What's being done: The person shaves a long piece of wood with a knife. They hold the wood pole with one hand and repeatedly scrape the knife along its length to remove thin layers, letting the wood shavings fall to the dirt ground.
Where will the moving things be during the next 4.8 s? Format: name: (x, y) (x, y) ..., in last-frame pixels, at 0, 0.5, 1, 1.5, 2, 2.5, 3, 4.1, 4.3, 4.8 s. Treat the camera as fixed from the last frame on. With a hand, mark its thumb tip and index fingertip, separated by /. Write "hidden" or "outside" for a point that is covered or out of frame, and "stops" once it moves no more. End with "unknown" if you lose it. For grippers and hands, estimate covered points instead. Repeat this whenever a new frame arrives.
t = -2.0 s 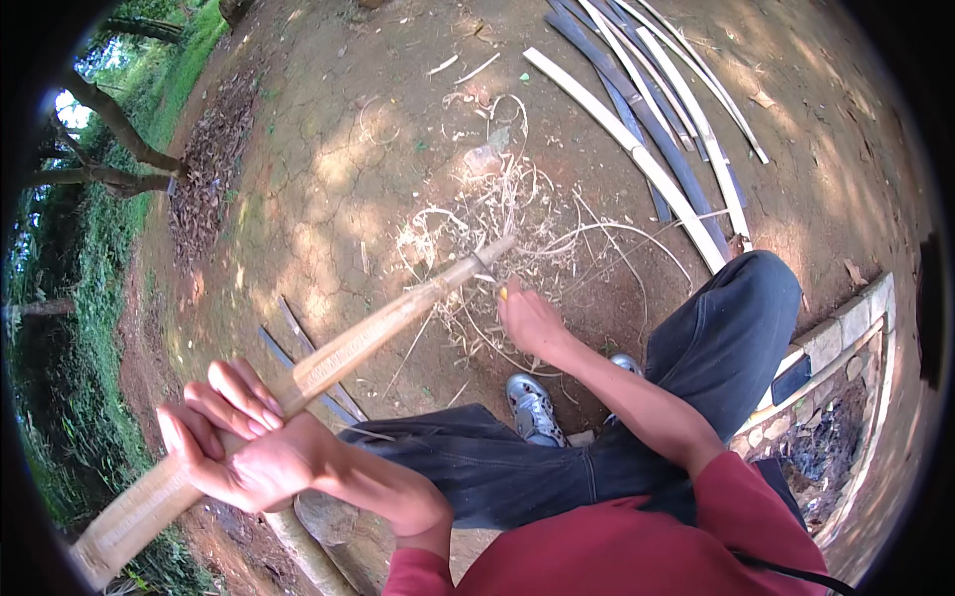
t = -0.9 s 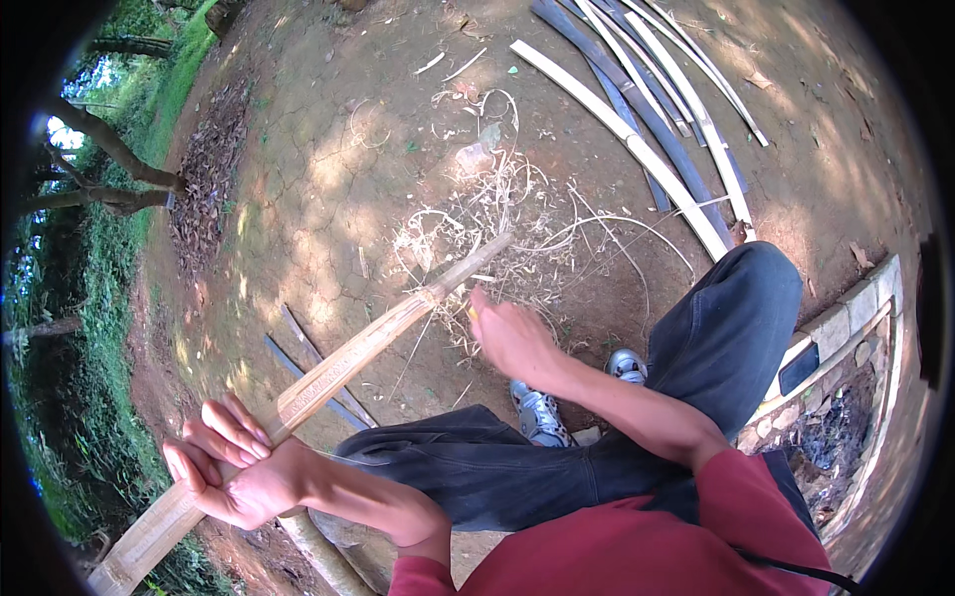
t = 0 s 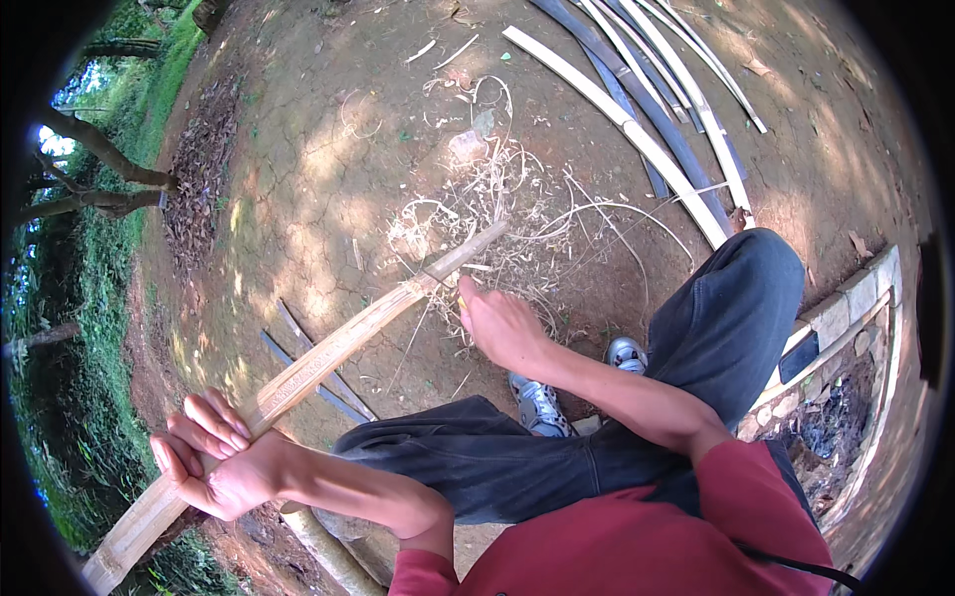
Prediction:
long tan bamboo strip: (289, 387) (303, 386) (287, 387) (290, 433) (272, 404) (248, 362) (258, 361) (273, 384) (262, 390) (256, 387)
yellow-handled knife: (445, 285) (456, 283) (475, 265) (465, 276) (449, 309) (452, 299) (453, 283) (458, 291) (479, 270) (490, 278)
left hand: (155, 450)/(202, 472) (161, 465)/(209, 484) (159, 444)/(201, 458) (291, 408)/(311, 369) (272, 349)/(320, 368) (249, 314)/(294, 336) (257, 307)/(303, 327) (262, 332)/(309, 350) (260, 338)/(303, 355) (259, 342)/(298, 357)
right hand: (470, 311)/(473, 296) (482, 310)/(483, 296) (492, 285)/(496, 274) (483, 308)/(491, 287) (471, 338)/(472, 314) (475, 319)/(481, 303) (476, 310)/(481, 292) (483, 311)/(490, 293) (498, 296)/(503, 285) (504, 302)/(510, 290)

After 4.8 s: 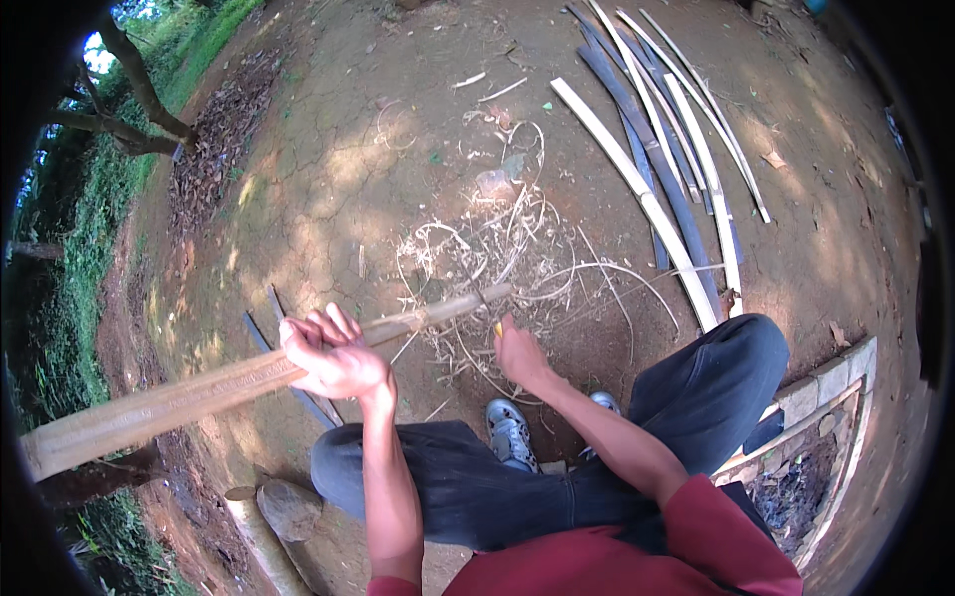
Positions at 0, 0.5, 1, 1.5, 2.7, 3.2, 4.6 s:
long tan bamboo strip: (266, 372) (260, 379) (264, 366) (264, 348) (267, 360) (278, 359) (268, 354)
yellow-handled knife: (491, 313) (471, 309) (471, 306) (508, 305) (457, 318) (480, 314) (457, 310)
left hand: (278, 327)/(314, 352) (277, 332)/(313, 352) (276, 316)/(308, 341) (287, 300)/(322, 325) (280, 311)/(313, 339) (292, 309)/(325, 341) (285, 305)/(320, 336)
right hand: (500, 338)/(508, 328) (488, 338)/(496, 328) (479, 332)/(491, 323) (517, 327)/(526, 321) (472, 341)/(479, 327) (485, 342)/(493, 329) (470, 338)/(480, 325)

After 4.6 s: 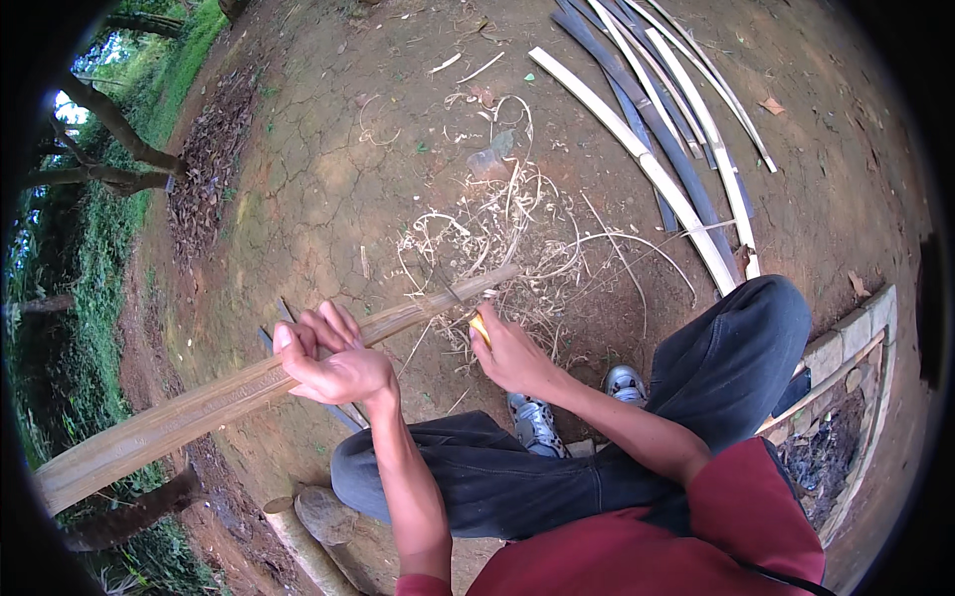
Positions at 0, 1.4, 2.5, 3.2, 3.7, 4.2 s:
long tan bamboo strip: (266, 381) (242, 264) (261, 198) (277, 274) (367, 321) (352, 318)
yellow-handled knife: (461, 304) (587, 196) (531, 243) (514, 266) (505, 285) (529, 286)
left hand: (274, 331)/(315, 356) (280, 242)/(309, 270) (294, 165)/(319, 196) (323, 219)/(356, 245) (322, 287)/(357, 314) (371, 262)/(389, 292)
right hand: (477, 332)/(487, 316) (623, 211)/(617, 198) (549, 272)/(556, 266) (530, 289)/(533, 279) (524, 302)/(532, 297) (535, 305)/(542, 298)

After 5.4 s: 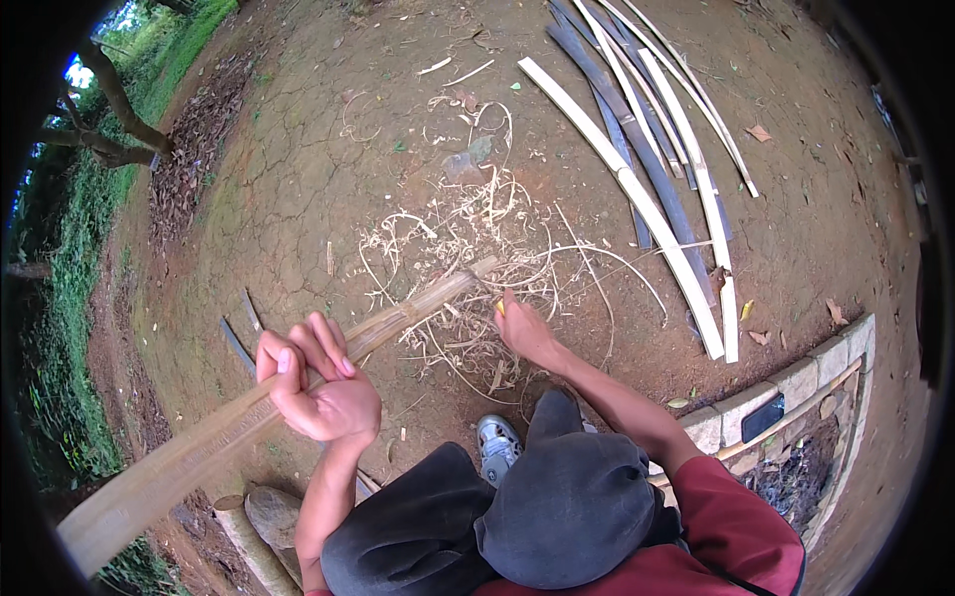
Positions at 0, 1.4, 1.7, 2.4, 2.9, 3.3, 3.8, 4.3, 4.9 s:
long tan bamboo strip: (266, 405) (255, 400) (242, 398) (225, 371) (241, 361) (243, 342) (253, 337) (219, 339) (219, 362)
yellow-handled knife: (491, 292) (446, 315) (449, 316) (432, 294) (432, 295) (441, 277) (445, 288) (471, 277) (460, 284)
left hand: (271, 357)/(296, 376) (268, 347)/(288, 366) (258, 336)/(278, 356) (229, 326)/(254, 345) (236, 321)/(260, 344) (223, 307)/(247, 325) (232, 302)/(255, 325) (228, 294)/(252, 315) (233, 310)/(256, 325)
right hand: (485, 314)/(495, 307) (463, 343)/(472, 331) (479, 328)/(486, 320) (444, 315)/(453, 302) (448, 310)/(457, 305) (450, 302)/(462, 288) (457, 302)/(467, 295) (478, 294)/(483, 286) (481, 304)/(486, 292)

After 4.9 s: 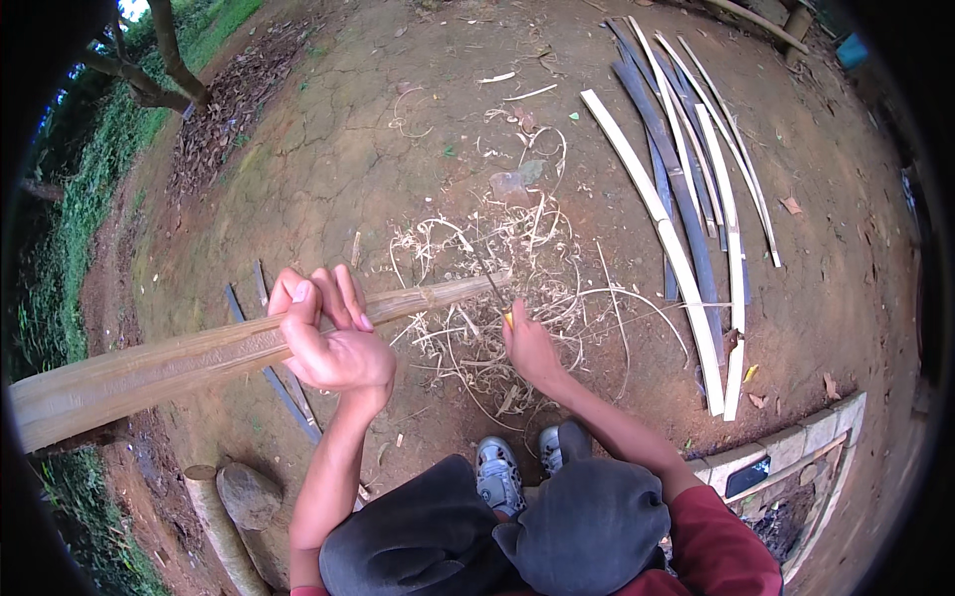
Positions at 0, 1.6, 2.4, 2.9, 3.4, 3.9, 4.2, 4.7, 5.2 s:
long tan bamboo strip: (261, 341) (341, 366) (376, 370) (380, 339) (381, 346) (362, 353) (340, 360) (275, 381) (271, 382)
yellow-handled knife: (500, 299) (466, 327) (486, 327) (491, 318) (483, 324) (510, 317) (498, 319) (504, 304) (517, 317)
left hand: (291, 285)/(314, 307) (315, 322)/(330, 349) (319, 342)/(334, 369) (296, 343)/(305, 369) (285, 347)/(290, 380) (310, 323)/(326, 354) (317, 326)/(330, 359) (308, 320)/(321, 346) (302, 330)/(317, 357)
right hand: (516, 324)/(523, 313) (496, 351)/(504, 339) (504, 355)/(511, 344) (500, 343)/(507, 336) (494, 352)/(501, 342) (514, 340)/(521, 331) (506, 346)/(515, 335) (512, 325)/(521, 319) (520, 340)/(528, 331)

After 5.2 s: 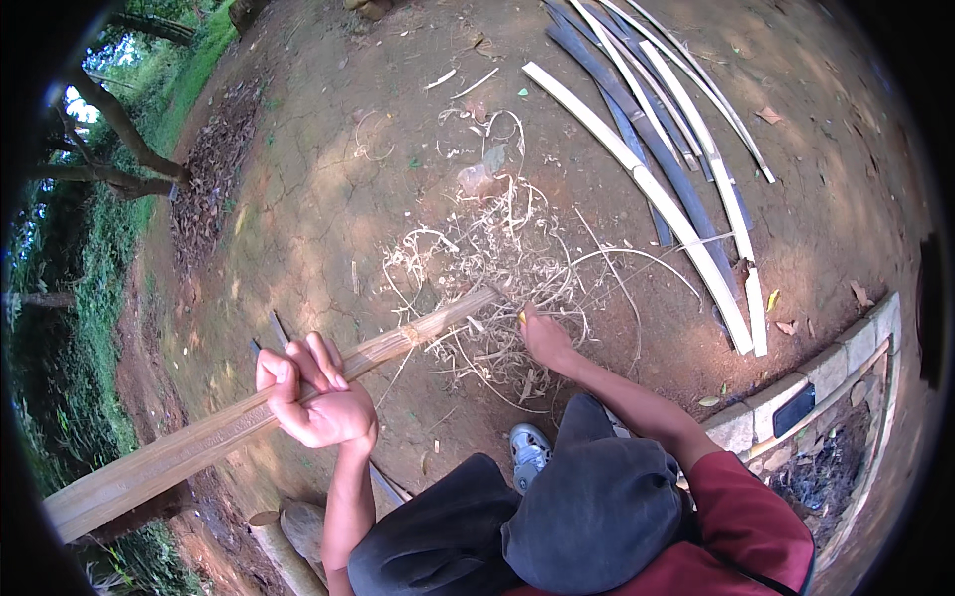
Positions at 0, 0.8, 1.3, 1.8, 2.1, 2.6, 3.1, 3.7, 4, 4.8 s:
long tan bamboo strip: (260, 411) (257, 406) (238, 389) (263, 388) (270, 388) (262, 407) (263, 411) (258, 418) (273, 412) (264, 400)
yellow-handled knife: (512, 304) (513, 303) (468, 307) (418, 317) (432, 316) (425, 329) (430, 328) (448, 323) (443, 328) (424, 340)
left hand: (273, 365)/(294, 384) (265, 359)/(287, 376) (241, 355)/(264, 376) (272, 334)/(298, 355) (281, 331)/(305, 351) (270, 359)/(291, 381) (275, 365)/(293, 387) (268, 373)/(285, 392) (287, 368)/(298, 386) (260, 363)/(277, 385)
right hand: (519, 326)/(527, 314) (522, 316)/(532, 308) (486, 335)/(492, 322) (451, 346)/(452, 329) (454, 338)/(461, 321) (457, 355)/(455, 326) (451, 353)/(455, 329) (469, 346)/(471, 328) (460, 355)/(467, 341) (448, 361)/(455, 342)

